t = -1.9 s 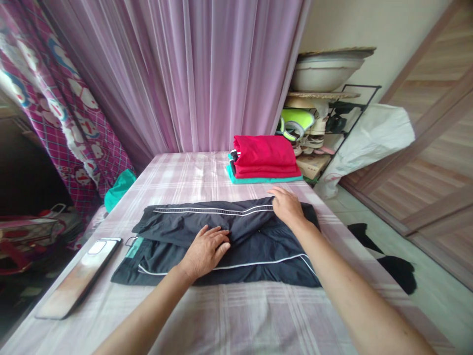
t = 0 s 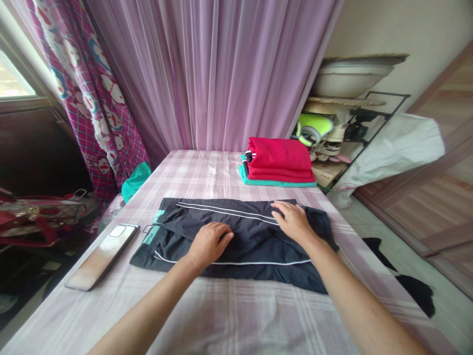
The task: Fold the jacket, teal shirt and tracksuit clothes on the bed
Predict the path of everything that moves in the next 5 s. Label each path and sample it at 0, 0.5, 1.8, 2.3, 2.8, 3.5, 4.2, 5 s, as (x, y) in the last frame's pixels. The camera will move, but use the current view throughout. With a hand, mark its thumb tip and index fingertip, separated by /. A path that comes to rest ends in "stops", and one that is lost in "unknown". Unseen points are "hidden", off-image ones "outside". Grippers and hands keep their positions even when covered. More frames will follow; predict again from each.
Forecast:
black jacket with teal panels and white piping: (236, 242) (234, 236) (236, 241) (232, 244) (233, 228) (238, 228) (239, 224) (242, 225)
left hand: (234, 236)/(234, 237) (245, 254)/(245, 255) (191, 207)/(187, 208) (183, 208)/(177, 201) (190, 202)/(187, 189) (198, 211)/(195, 200) (169, 205)/(170, 200) (162, 229)/(162, 230)
right hand: (273, 213)/(268, 208) (273, 216)/(273, 217) (288, 202)/(287, 201) (288, 206)/(286, 199) (256, 192)/(254, 184) (270, 192)/(274, 187) (233, 229)/(230, 216) (239, 242)/(234, 231)

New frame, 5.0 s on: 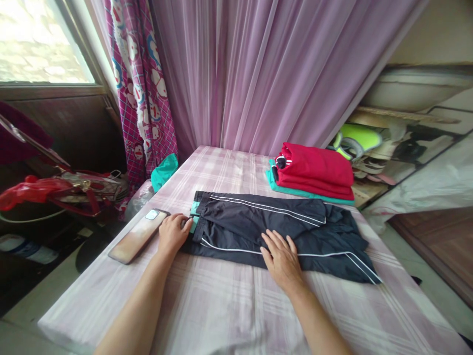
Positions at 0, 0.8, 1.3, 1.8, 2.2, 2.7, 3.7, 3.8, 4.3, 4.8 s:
black jacket with teal panels and white piping: (270, 231) (273, 230) (269, 229) (271, 229) (274, 232) (288, 235) (296, 228) (295, 228) (253, 230) (253, 234)
left hand: (191, 219)/(189, 220) (193, 224)/(187, 223) (192, 225)/(188, 228) (193, 218)/(187, 218) (201, 224)/(199, 224) (226, 203)/(225, 202) (251, 189)/(248, 183) (251, 191)/(246, 189) (207, 217)/(199, 220) (219, 228)/(213, 224)
right hand: (264, 247)/(259, 235) (263, 247)/(261, 235) (263, 247)/(260, 235) (263, 247)/(260, 235) (221, 233)/(220, 214) (217, 234)/(223, 202) (255, 261)/(267, 235) (248, 260)/(266, 232) (256, 277)/(243, 256) (300, 283)/(268, 271)

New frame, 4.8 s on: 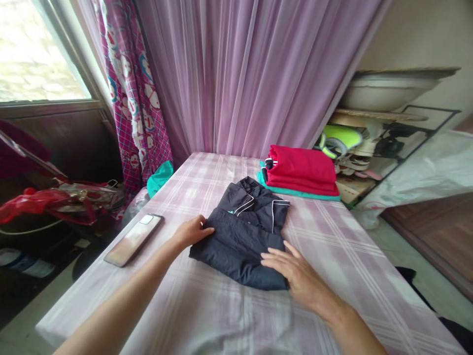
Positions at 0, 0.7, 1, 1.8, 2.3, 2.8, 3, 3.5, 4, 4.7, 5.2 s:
black jacket with teal panels and white piping: (242, 233) (244, 243) (238, 223) (237, 218) (238, 210) (237, 210) (235, 211) (235, 212) (234, 212) (234, 212) (236, 215)
left hand: (211, 229)/(205, 227) (225, 204)/(220, 207) (211, 192)/(208, 196) (208, 219)/(203, 218) (208, 200)/(206, 198) (228, 207)/(226, 197) (240, 224)/(235, 208) (235, 224)/(235, 210) (224, 219)/(223, 206) (216, 255)/(221, 230) (195, 214)/(194, 212)
right hand: (287, 276)/(257, 267) (270, 212)/(271, 213) (262, 188)/(262, 182) (263, 223)/(266, 229) (265, 203)/(266, 206) (258, 205)/(261, 208) (257, 208)/(261, 207) (240, 220)/(240, 209) (251, 234)/(248, 220) (272, 248)/(259, 233) (278, 222)/(273, 215)

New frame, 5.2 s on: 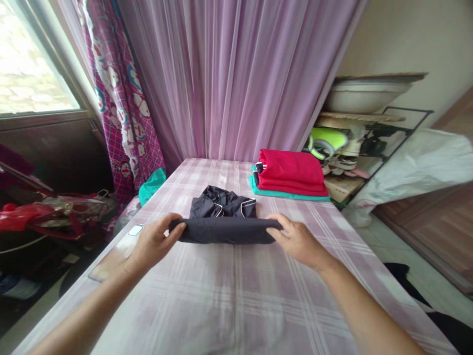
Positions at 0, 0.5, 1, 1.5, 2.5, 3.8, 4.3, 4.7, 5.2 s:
black jacket with teal panels and white piping: (225, 222) (224, 216) (222, 220) (225, 220) (225, 220) (222, 218) (261, 204) (298, 214) (298, 215)
left hand: (183, 223)/(182, 221) (203, 204)/(200, 198) (220, 204)/(219, 196) (216, 207)/(213, 198) (198, 218)/(195, 209) (196, 220)/(191, 215) (235, 206)/(230, 197) (252, 228)/(252, 218) (233, 240)/(237, 233)
right hand: (267, 226)/(262, 220) (242, 206)/(245, 200) (221, 201)/(224, 196) (237, 210)/(241, 202) (212, 214)/(214, 202) (248, 225)/(251, 225) (287, 217)/(291, 215) (335, 231)/(340, 228) (291, 233)/(286, 225)

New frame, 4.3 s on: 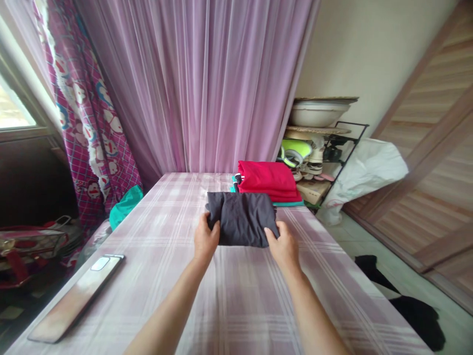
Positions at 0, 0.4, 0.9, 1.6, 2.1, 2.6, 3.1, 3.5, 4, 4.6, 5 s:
black jacket with teal panels and white piping: (241, 218) (277, 222) stops
gold smartphone: (79, 296) (79, 296) (79, 296) (79, 296) (85, 291) (110, 265) (146, 261) (125, 247) (108, 264) stops
left hand: (216, 222)/(211, 213) (236, 243)/(235, 231) (217, 259)/(220, 251) (130, 267)/(118, 258) (108, 280)/(87, 283) (131, 258)/(121, 253) (137, 250)/(161, 245) (144, 241)/(137, 238) (132, 253)/(118, 250) (152, 252)/(147, 240) (181, 253)/(184, 249)
right hand: (267, 228)/(271, 225) (312, 235)/(316, 231) (272, 243)/(268, 235) (260, 249)/(255, 242) (260, 249)/(255, 242) (260, 249)/(254, 242) (260, 249)/(254, 242) (260, 249)/(255, 241) (260, 248)/(254, 242) (260, 248)/(254, 241) (275, 239)/(275, 225)

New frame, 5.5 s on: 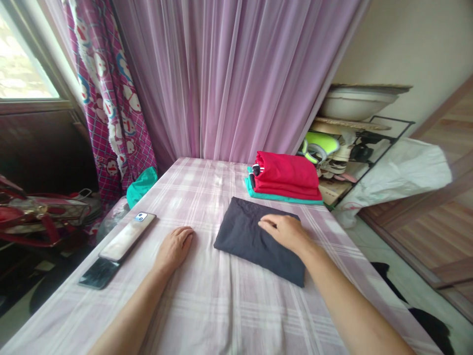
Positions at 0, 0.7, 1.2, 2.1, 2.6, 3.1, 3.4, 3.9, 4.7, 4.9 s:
black jacket with teal panels and white piping: (260, 240) (247, 189) (224, 210) (225, 219) (215, 143) (201, 202) (205, 204) (197, 183) (184, 178) (184, 178)
red tracksuit top with black and white trim: (286, 168) (286, 168) (286, 168) (286, 168) (286, 168) (286, 168) (286, 168) (286, 168) (247, 202) (232, 195)
left hand: (193, 236)/(197, 234) (174, 227)/(176, 223) (159, 222)/(160, 218) (163, 223)/(164, 219) stops
right hand: (261, 224)/(259, 224) (243, 149)/(247, 146) (243, 220)/(245, 226) (255, 227)/(262, 226) (227, 111)/(227, 112) (222, 193)/(228, 191) (224, 194)/(234, 182) (222, 163)/(226, 153) (248, 163)/(265, 170) (224, 135)/(229, 145)

